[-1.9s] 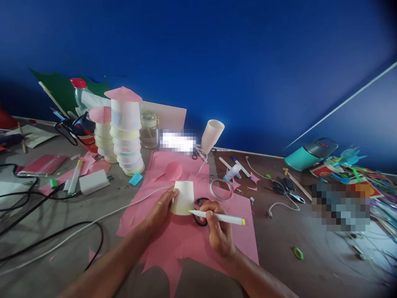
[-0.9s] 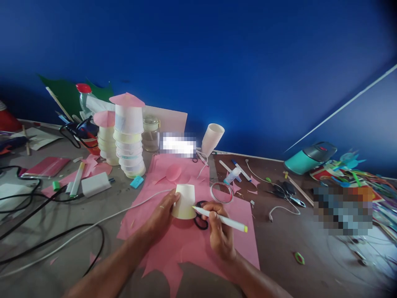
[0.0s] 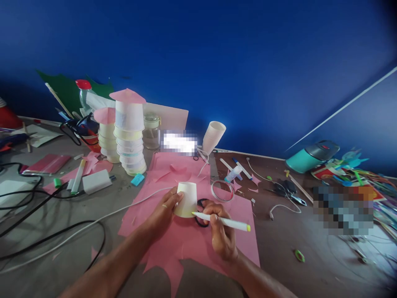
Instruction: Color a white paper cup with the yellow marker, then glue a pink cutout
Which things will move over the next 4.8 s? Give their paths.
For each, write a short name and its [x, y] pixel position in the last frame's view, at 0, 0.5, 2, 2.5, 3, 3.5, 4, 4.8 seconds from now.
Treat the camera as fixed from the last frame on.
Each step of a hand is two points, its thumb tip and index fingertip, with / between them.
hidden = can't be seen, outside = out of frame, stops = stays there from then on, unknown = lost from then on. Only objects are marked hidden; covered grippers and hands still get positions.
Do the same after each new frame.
yellow marker with white barrel: [221, 221] [218, 224] [220, 222] [217, 225] [219, 222] [218, 226] [213, 232] [212, 234]
left hand: [185, 192]/[190, 193] [185, 194]/[191, 192] [189, 196]/[192, 191] [190, 197]/[191, 191] [190, 197]/[191, 190] [192, 199]/[195, 193] stops
right hand: [214, 214]/[203, 218] [211, 217]/[200, 222] [212, 215]/[202, 219] [208, 218]/[199, 222] [209, 216]/[200, 219] [208, 218]/[199, 221] [201, 224]/[194, 226] [201, 225]/[194, 226]

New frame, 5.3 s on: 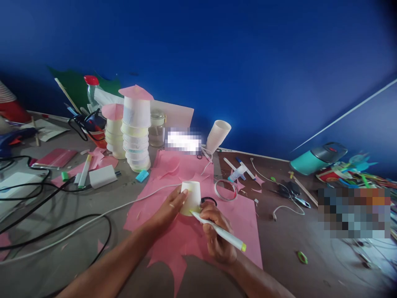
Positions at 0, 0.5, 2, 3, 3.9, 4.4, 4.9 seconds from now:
yellow marker with white barrel: [218, 230] [219, 229] [225, 223] [225, 224] [223, 224] stops
left hand: [190, 190]/[193, 196] [189, 190]/[192, 191] [193, 193]/[196, 189] [196, 195]/[195, 193] [196, 195]/[195, 192] [195, 195]/[195, 194] [189, 191]/[194, 191]
right hand: [207, 225]/[200, 221] [206, 224]/[198, 223] [217, 216]/[206, 219] [214, 217]/[204, 218] [212, 217]/[203, 219] [209, 221]/[201, 221] [209, 217]/[201, 217]

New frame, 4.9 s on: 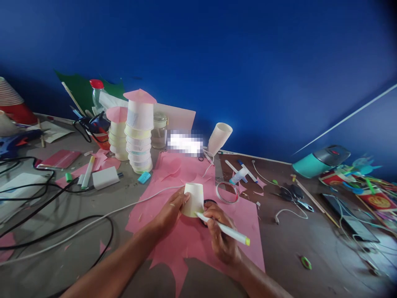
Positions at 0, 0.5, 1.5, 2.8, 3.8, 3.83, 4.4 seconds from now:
left hand: [190, 193]/[196, 193] [193, 193]/[197, 194] [198, 197]/[199, 191] [200, 198]/[197, 192] [200, 198]/[196, 194] [200, 198]/[196, 194] [190, 193]/[194, 193]

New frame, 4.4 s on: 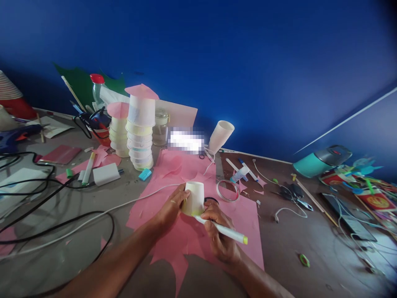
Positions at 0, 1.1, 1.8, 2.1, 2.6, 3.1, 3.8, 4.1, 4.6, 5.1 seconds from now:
yellow marker with white barrel: [221, 228] [223, 225] [225, 227] [224, 226] [223, 228] [229, 223] [228, 224] [226, 224] [228, 218] [226, 224]
left hand: [191, 191]/[194, 191] [195, 192]/[197, 188] [198, 193]/[198, 188] [199, 194]/[199, 188] [198, 194]/[198, 188] [199, 194]/[198, 188] [197, 193]/[198, 188] [195, 192]/[197, 190] [194, 187]/[199, 188] [196, 192]/[193, 200]
right hand: [208, 220]/[201, 222] [210, 217]/[203, 220] [212, 218]/[204, 220] [211, 217]/[204, 219] [211, 218]/[204, 221] [217, 214]/[209, 216] [219, 214]/[209, 217] [220, 218]/[208, 214] [219, 212]/[211, 210] [216, 217]/[210, 218]

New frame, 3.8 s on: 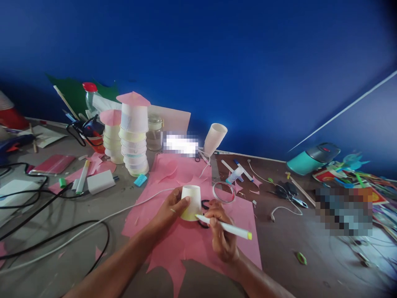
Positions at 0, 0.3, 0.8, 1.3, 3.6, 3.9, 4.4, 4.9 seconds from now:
yellow marker with white barrel: [223, 226] [221, 226] [223, 220] [220, 227] [219, 230] [219, 230] [221, 221] [223, 214]
left hand: [192, 197]/[193, 192] [190, 196]/[193, 194] [189, 191]/[195, 192] [191, 196]/[189, 204] [183, 203]/[183, 200] [185, 196]/[185, 199] [186, 191]/[194, 194] [186, 191]/[191, 192]
right hand: [214, 217]/[205, 220] [215, 220]/[203, 217] [214, 215]/[206, 213] [211, 220]/[204, 221] [208, 227]/[203, 214] [209, 229]/[202, 215] [208, 213]/[203, 205] [212, 210]/[204, 203]

